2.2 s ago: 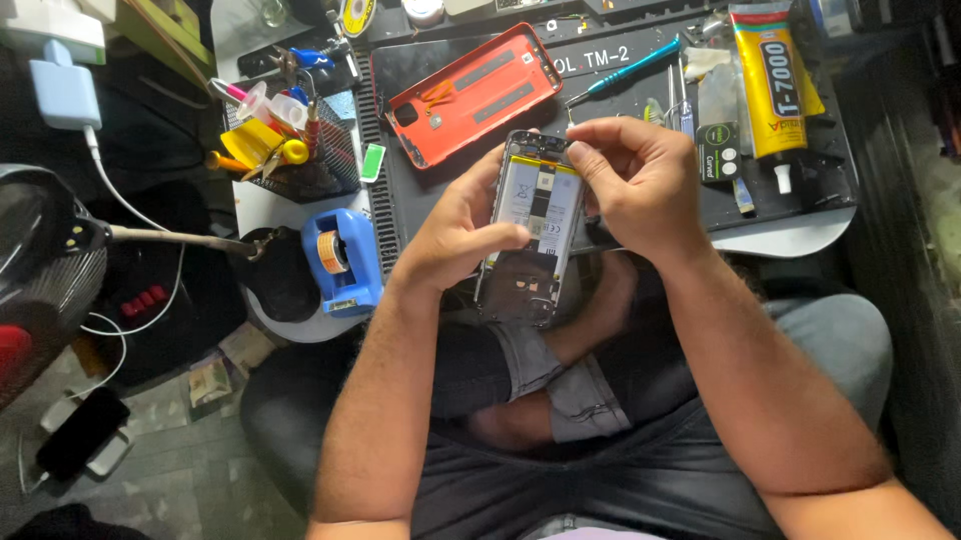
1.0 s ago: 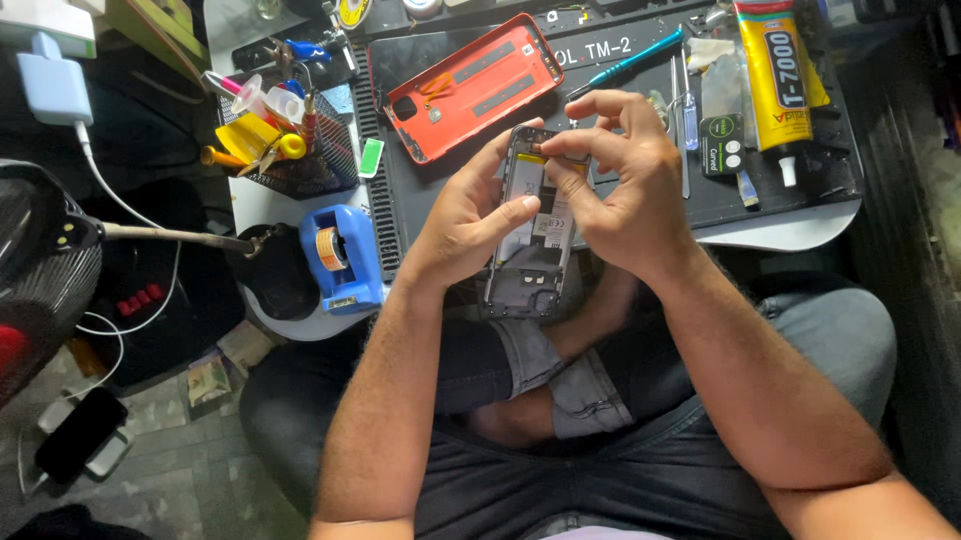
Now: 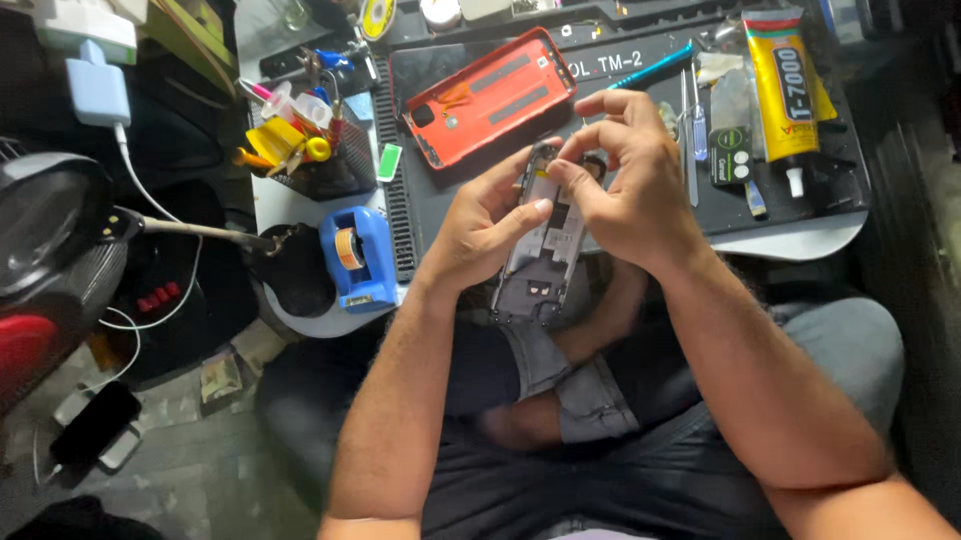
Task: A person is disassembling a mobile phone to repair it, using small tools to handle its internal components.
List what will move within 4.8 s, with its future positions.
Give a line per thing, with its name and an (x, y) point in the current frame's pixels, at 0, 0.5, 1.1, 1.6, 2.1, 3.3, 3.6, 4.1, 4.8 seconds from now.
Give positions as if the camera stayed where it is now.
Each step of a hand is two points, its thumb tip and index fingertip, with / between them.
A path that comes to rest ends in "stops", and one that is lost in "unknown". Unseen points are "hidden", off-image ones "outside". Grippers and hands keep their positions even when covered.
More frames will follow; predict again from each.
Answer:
opened smartphone body: (544, 235) (536, 239) (533, 244) (524, 229) (520, 221) (520, 224) (521, 226) (523, 224) (530, 242)
black and silver precision screwdriver: (595, 170) (595, 170) (595, 170) (595, 170) (622, 169) (622, 153) (622, 126) stops
left hand: (549, 208)/(557, 147) (524, 169)/(539, 166) (530, 174)/(546, 149) (505, 156)/(522, 128) (491, 149)/(505, 130) (495, 151)/(511, 132) (494, 155)/(509, 135) (500, 158)/(514, 141) (528, 174)/(542, 140)
right hand: (556, 170)/(563, 165) (539, 193)/(541, 180) (579, 153)/(572, 143) (594, 178)/(608, 154) (613, 183)/(636, 150) (608, 172)/(642, 149) (647, 131)/(638, 109) (636, 130)/(638, 82) (567, 164)/(561, 150)

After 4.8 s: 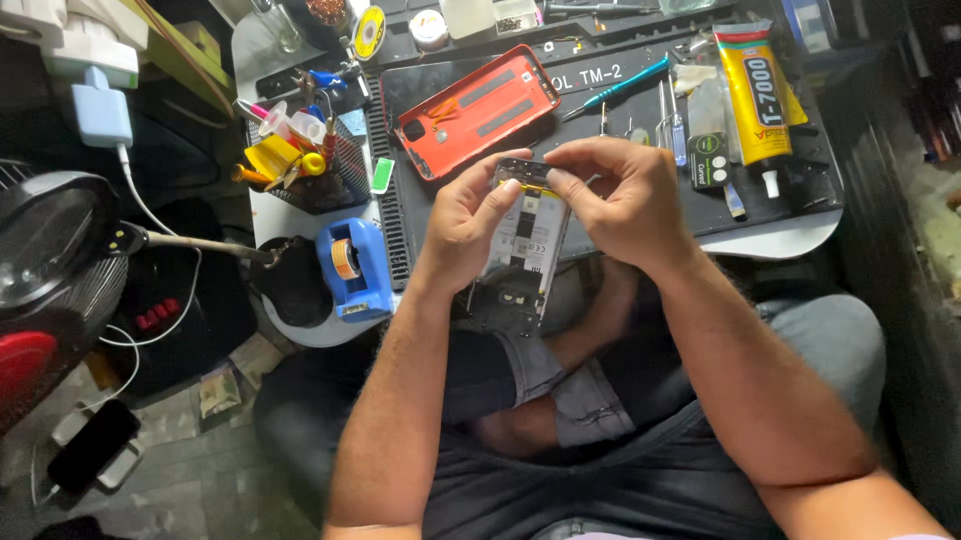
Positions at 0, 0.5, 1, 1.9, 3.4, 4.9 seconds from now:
left hand: (516, 183)/(529, 150) (540, 194)/(550, 155) (541, 199)/(548, 158) (529, 196)/(533, 147) (528, 195)/(536, 148) (531, 200)/(535, 166)
right hand: (554, 172)/(547, 159) (556, 182)/(547, 170) (563, 189)/(552, 172) (556, 187)/(544, 170) (548, 176)/(546, 168) (665, 164)/(668, 150)

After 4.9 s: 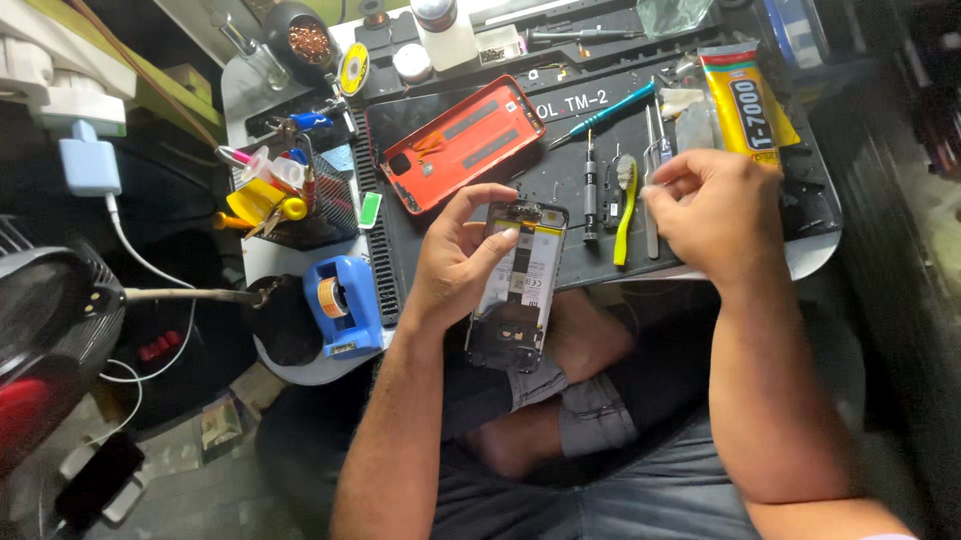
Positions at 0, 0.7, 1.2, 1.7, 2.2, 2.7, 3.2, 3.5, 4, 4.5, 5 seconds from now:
opened smartphone body: (517, 287) (517, 288) (516, 285) (515, 285) (505, 301) (504, 311) (508, 311) (509, 315) stops
curved metal tweezers: (649, 195) (649, 195) (649, 195) (649, 197) (588, 246) (515, 231) (524, 234) (521, 237) (528, 241) (537, 242) (549, 241)
left hand: (514, 238)/(517, 204) (515, 248)/(515, 196) (512, 237)/(512, 200) (513, 234)/(511, 189) (515, 242)/(522, 214) (516, 238)/(522, 225) (515, 238)/(522, 225) (519, 241)/(523, 231) (523, 247)/(527, 238) (524, 254)/(531, 244) (523, 257)/(532, 245)
right hand: (652, 194)/(654, 180) (653, 211)/(659, 193) (645, 215)/(654, 203) (661, 201)/(666, 211) (624, 211)/(628, 212) (568, 224)/(557, 216) (566, 226)/(561, 223) (565, 226)/(559, 222) (562, 231)/(556, 227) (565, 238)/(558, 239) (565, 244)/(555, 241)

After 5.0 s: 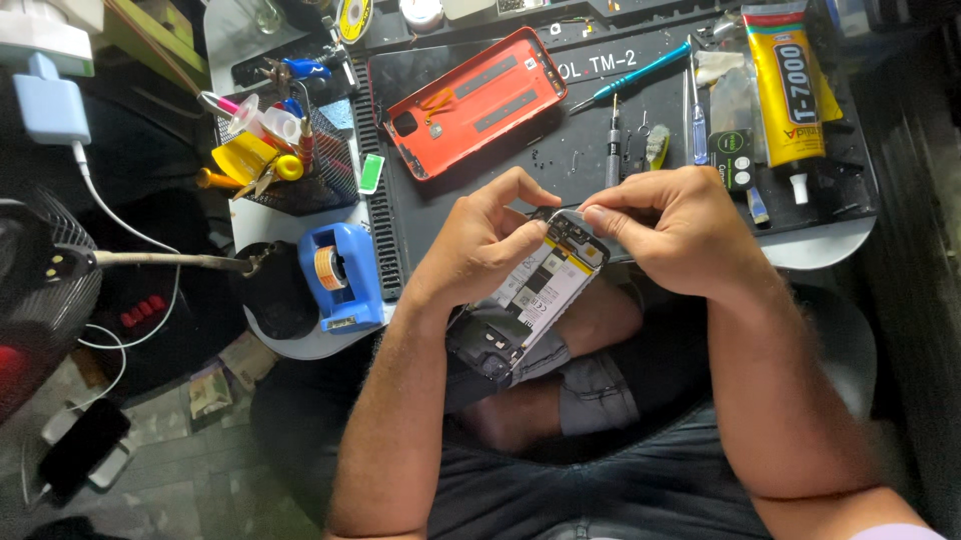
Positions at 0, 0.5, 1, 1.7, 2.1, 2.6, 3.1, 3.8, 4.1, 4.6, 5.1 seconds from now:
opened smartphone body: (529, 294) (530, 291) (539, 283) (537, 282) (534, 282) (543, 267) (548, 229) (606, 193) (544, 261) (543, 238) (543, 238)
curved metal tweezers: (595, 210) (593, 201) (607, 186) (598, 196) (597, 192) (599, 194) (693, 133) (689, 115) stops
small black circuit board: (569, 229) (569, 229) (569, 229) (569, 229) (543, 192) (539, 184) (501, 152) (519, 166) (530, 175) (523, 180) (528, 200)
yellow-green toothbrush: (656, 150) (656, 150) (656, 150) (656, 150) (656, 150) (656, 150) (656, 150) (656, 150) (656, 150) (656, 150) (648, 204)
left hand: (543, 230)/(552, 216) (538, 218)/(547, 191) (538, 203)/(537, 198) (533, 205)/(530, 188) (532, 201)/(525, 197) (533, 192)/(528, 197) (493, 165)/(493, 177) (475, 154)/(472, 171) (504, 159)/(498, 173) (497, 160)/(491, 177) (503, 184)/(504, 191)
right hand: (590, 216)/(579, 213) (588, 195)/(575, 197) (593, 200)/(587, 187) (577, 200)/(577, 189) (572, 189)/(574, 190) (568, 187)/(570, 187) (675, 144)/(695, 121) (625, 257)/(623, 130) (562, 303)/(509, 217) (588, 214)/(582, 174) (658, 175)/(669, 146)

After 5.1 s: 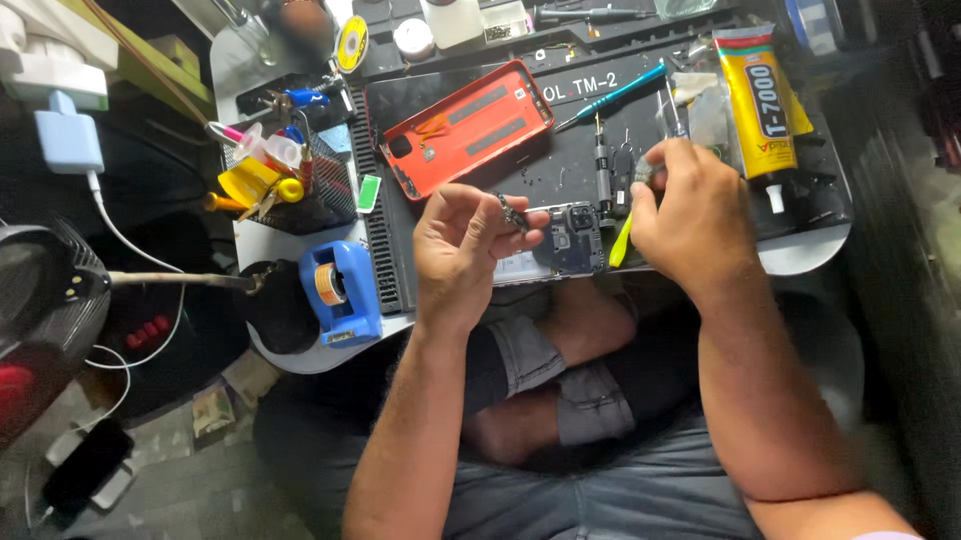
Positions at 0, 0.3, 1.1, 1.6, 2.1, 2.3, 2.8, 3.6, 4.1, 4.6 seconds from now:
small black circuit board: (514, 216) (504, 211) (527, 232) (532, 227) (532, 232) (534, 231) (531, 229) (528, 229) stops
yellow-green toothbrush: (631, 218) (641, 188) (539, 225) (553, 217) (556, 224) (561, 218) (582, 219) (566, 240) stops
left hand: (491, 202)/(492, 208) (481, 210)/(482, 188) (515, 249)/(528, 199) (518, 244)/(531, 202) (515, 246)/(532, 206) (519, 247)/(532, 210) (524, 245)/(537, 201) (536, 257)/(532, 194) (527, 255)/(528, 194) (526, 257)/(527, 194)
right hand: (641, 190)/(650, 162) (640, 197)/(639, 167) (551, 225)/(538, 208) (550, 213)/(546, 197) (553, 212)/(548, 197) (554, 209)/(552, 195) (563, 197)/(562, 188) (546, 229)/(539, 220) (537, 242)/(534, 228) (539, 247)/(536, 240)

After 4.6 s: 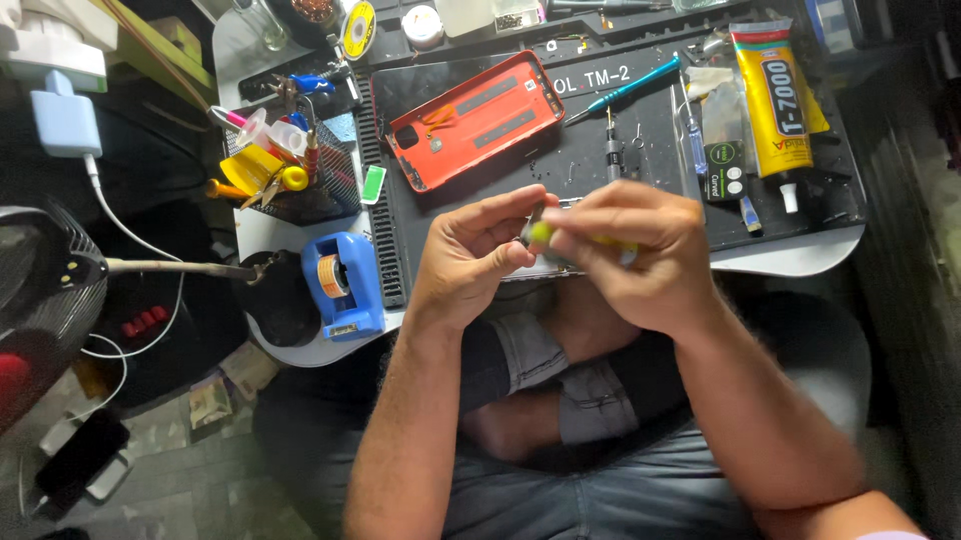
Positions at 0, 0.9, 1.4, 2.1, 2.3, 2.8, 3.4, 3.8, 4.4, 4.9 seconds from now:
small black circuit board: (532, 225) (532, 222) (553, 231) (547, 240) (542, 231) (541, 227) (542, 225) (547, 236) stops
yellow-green toothbrush: (589, 240) (603, 212) (595, 226) (597, 233) (595, 239) (595, 241) (609, 216) (592, 229) (598, 224) (603, 219)
left hand: (536, 253)/(538, 188) (532, 250)/(533, 188) (556, 264)/(547, 194) (553, 267)/(552, 202) (552, 264)/(552, 203) (548, 262)/(546, 199) (549, 263)/(546, 196) (554, 265)/(551, 199) (552, 253)/(544, 183) (558, 273)/(551, 190)
right hand: (550, 243)/(548, 236) (584, 194)/(582, 184) (584, 204)/(566, 198) (558, 229)/(560, 219) (559, 229)/(562, 223) (555, 245)/(555, 245) (575, 203)/(576, 199) (558, 224)/(556, 215) (564, 220)/(569, 202) (563, 218)/(569, 206)

